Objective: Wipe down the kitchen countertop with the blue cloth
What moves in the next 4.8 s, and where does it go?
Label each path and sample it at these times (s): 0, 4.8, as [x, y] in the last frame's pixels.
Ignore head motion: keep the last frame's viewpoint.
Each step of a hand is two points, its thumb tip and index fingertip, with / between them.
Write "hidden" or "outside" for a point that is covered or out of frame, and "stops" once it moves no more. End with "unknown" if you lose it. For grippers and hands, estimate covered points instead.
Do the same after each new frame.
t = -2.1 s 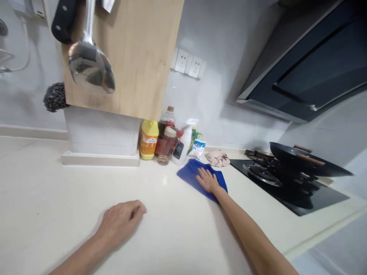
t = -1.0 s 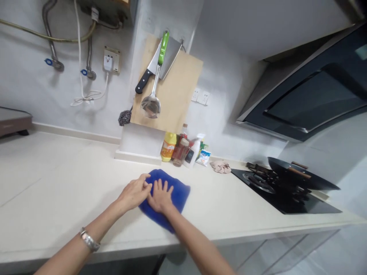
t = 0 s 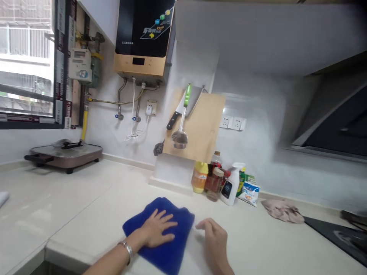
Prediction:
blue cloth: [161, 232] [95, 177]
left hand: [174, 239]/[177, 225] [111, 172]/[109, 170]

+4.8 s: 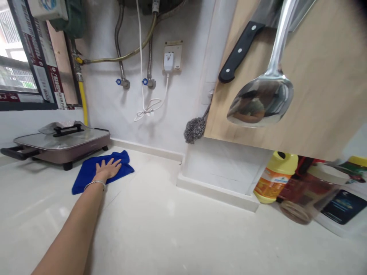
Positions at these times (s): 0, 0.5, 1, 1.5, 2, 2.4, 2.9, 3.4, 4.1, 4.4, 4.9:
blue cloth: [102, 170] [78, 191] [71, 228] [137, 259] outside outside [190, 240] outside outside outside outside
left hand: [122, 164]/[120, 160] [104, 178]/[97, 173] [110, 213]/[103, 197] [181, 265]/[171, 227] outside outside [230, 247]/[212, 215] outside/[223, 248] outside outside unknown

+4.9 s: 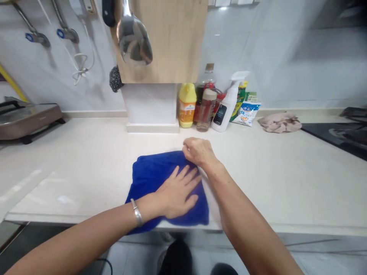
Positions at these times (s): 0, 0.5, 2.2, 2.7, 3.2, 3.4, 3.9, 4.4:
blue cloth: [166, 190] [98, 181] [94, 151] [103, 140] [104, 139] [103, 144] [129, 168] [181, 181]
left hand: [198, 198]/[202, 178] [128, 181]/[137, 167] [112, 139]/[107, 134] [119, 131]/[114, 127] [121, 130]/[116, 127] [120, 137]/[114, 132] [152, 161]/[145, 149] [206, 193]/[203, 168]
right hand: [185, 146]/[185, 148] [183, 152]/[184, 156] [158, 179]/[156, 184] unknown

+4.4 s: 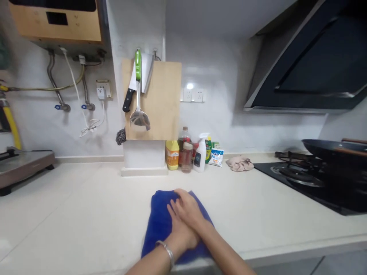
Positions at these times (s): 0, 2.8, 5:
blue cloth: [175, 225] [222, 181] [237, 180]
left hand: [199, 235]/[193, 208] [171, 217]/[175, 217] unknown
right hand: [177, 200]/[173, 193] [210, 180]/[207, 174] [224, 174]/[224, 170]

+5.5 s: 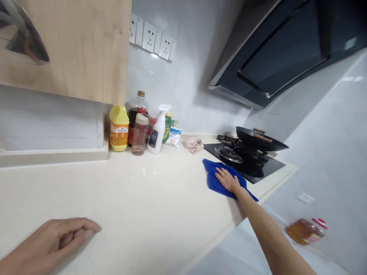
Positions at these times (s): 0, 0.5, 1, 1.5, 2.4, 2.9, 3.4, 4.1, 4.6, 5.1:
blue cloth: [227, 180] [229, 200] [194, 233] outside outside [163, 274] outside hidden outside [157, 220]
right hand: [217, 174]/[216, 168] [220, 198]/[220, 186] [179, 240]/[179, 213] outside/[102, 247] unknown

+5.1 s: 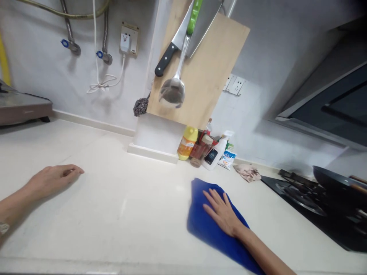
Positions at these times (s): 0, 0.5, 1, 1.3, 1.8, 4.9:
blue cloth: [219, 222] [189, 197] [128, 185] [108, 183] [99, 185] [45, 153]
left hand: [80, 171]/[81, 173] [85, 169]/[83, 175] [85, 166]/[84, 171] [93, 166]/[96, 167] [86, 175]/[93, 167] [75, 145]/[70, 141]
right hand: [204, 206]/[203, 192] [173, 180]/[181, 174] [110, 173]/[123, 163] [82, 183]/[96, 162] [112, 187]/[108, 179] [147, 216]/[150, 229]

